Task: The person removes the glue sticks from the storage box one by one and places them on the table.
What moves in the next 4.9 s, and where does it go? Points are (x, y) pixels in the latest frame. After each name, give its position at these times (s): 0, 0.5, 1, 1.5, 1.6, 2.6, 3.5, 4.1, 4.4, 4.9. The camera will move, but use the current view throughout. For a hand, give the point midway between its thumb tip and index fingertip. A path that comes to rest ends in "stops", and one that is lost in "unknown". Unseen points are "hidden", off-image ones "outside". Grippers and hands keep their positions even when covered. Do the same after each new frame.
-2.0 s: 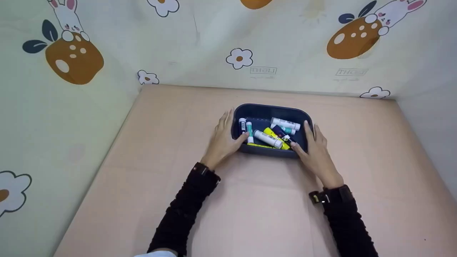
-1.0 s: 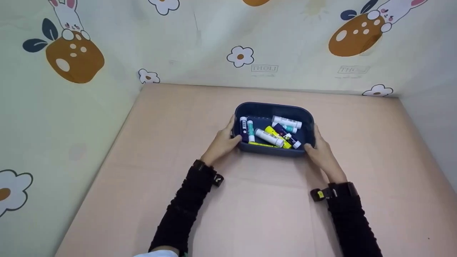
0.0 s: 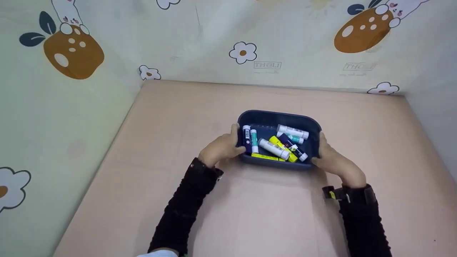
dark blue storage box: (279, 140) (280, 148) stops
dark purple glue stick: (293, 147) (294, 156) (294, 156) (294, 156) (294, 156) (292, 152) (296, 147) (327, 143) (343, 149) (348, 157)
white glue stick: (274, 149) (275, 158) stops
yellow glue stick: (283, 148) (286, 158) (290, 157) stops
yellow glue stick: (268, 157) (268, 167) stops
dark purple glue stick: (247, 139) (247, 147) stops
right hand: (314, 146) (316, 157) (316, 154) (301, 147) (298, 149) (288, 153) (292, 146) (323, 139) (337, 143) (343, 151)

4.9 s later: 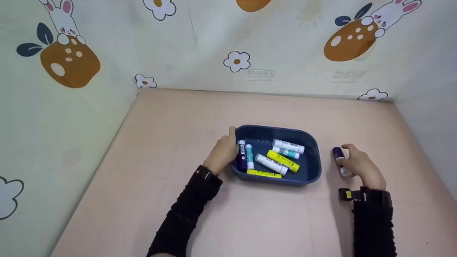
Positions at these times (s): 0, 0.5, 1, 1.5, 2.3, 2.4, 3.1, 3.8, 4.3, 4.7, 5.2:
white glue stick: (272, 164) (272, 164) (272, 164) (272, 164) (269, 165) (270, 165) (271, 164) (277, 159) (292, 151) (313, 144) (341, 141)
right hand: (336, 156) (337, 162) (335, 148) (297, 149) (275, 166) (273, 168) (274, 168) (279, 158) (295, 149) (318, 143) (345, 140)

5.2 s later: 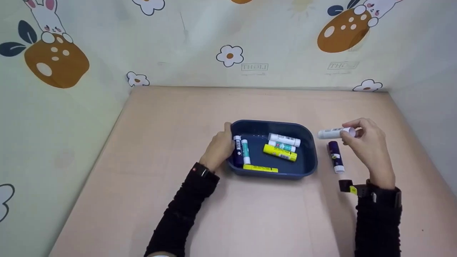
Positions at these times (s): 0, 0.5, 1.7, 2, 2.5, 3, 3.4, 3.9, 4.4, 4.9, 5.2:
white glue stick: (336, 133) (355, 141) (346, 158) stops
yellow glue stick: (280, 152) (280, 152) (280, 152) (280, 152) (280, 152) (280, 152) (280, 152) (280, 152) (279, 152) (279, 155) (289, 149)
right hand: (341, 132) (356, 140) (344, 160) (343, 159) (346, 147) (335, 137) (317, 136) (291, 146) (282, 158) (283, 159) (290, 148)

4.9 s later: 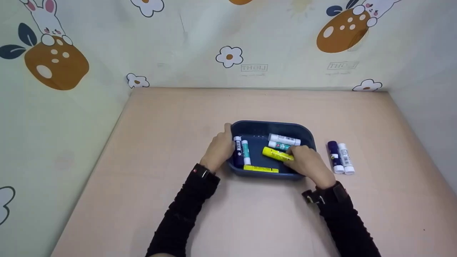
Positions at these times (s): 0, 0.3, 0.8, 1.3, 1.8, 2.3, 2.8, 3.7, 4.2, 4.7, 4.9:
yellow glue stick: (278, 155) (289, 149) (318, 139) (359, 138) (360, 146) (356, 158) stops
right hand: (283, 159) (290, 148) (320, 134) (362, 133) (362, 149) (357, 163) (354, 160) (335, 140) (306, 140) (284, 151) (280, 155)

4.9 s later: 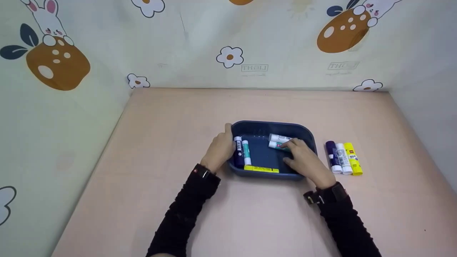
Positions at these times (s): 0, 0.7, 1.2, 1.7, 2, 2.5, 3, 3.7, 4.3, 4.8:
teal and white glue stick: (281, 146) (282, 153) (286, 149) (314, 132) (334, 130) (331, 142) (325, 149) (324, 150) (324, 146) (323, 142)
right hand: (280, 155) (280, 159) (284, 150) (316, 129) (334, 128) (330, 143) (327, 157) (327, 158) (306, 139) (307, 143)

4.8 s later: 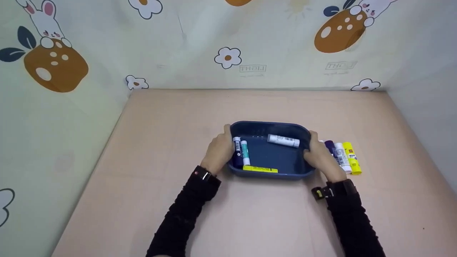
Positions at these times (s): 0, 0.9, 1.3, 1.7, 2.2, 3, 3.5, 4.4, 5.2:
yellow glue stick: (261, 169) (261, 169) (264, 171) (267, 169) (252, 146) (198, 141) (187, 145) (183, 149) (183, 149)
teal and white glue stick: (245, 153) (245, 153) (246, 146) (250, 147) (259, 157) stops
left hand: (228, 137) (258, 166) (257, 168) (258, 171) (248, 144) (198, 133) (186, 136) (194, 124) (245, 150)

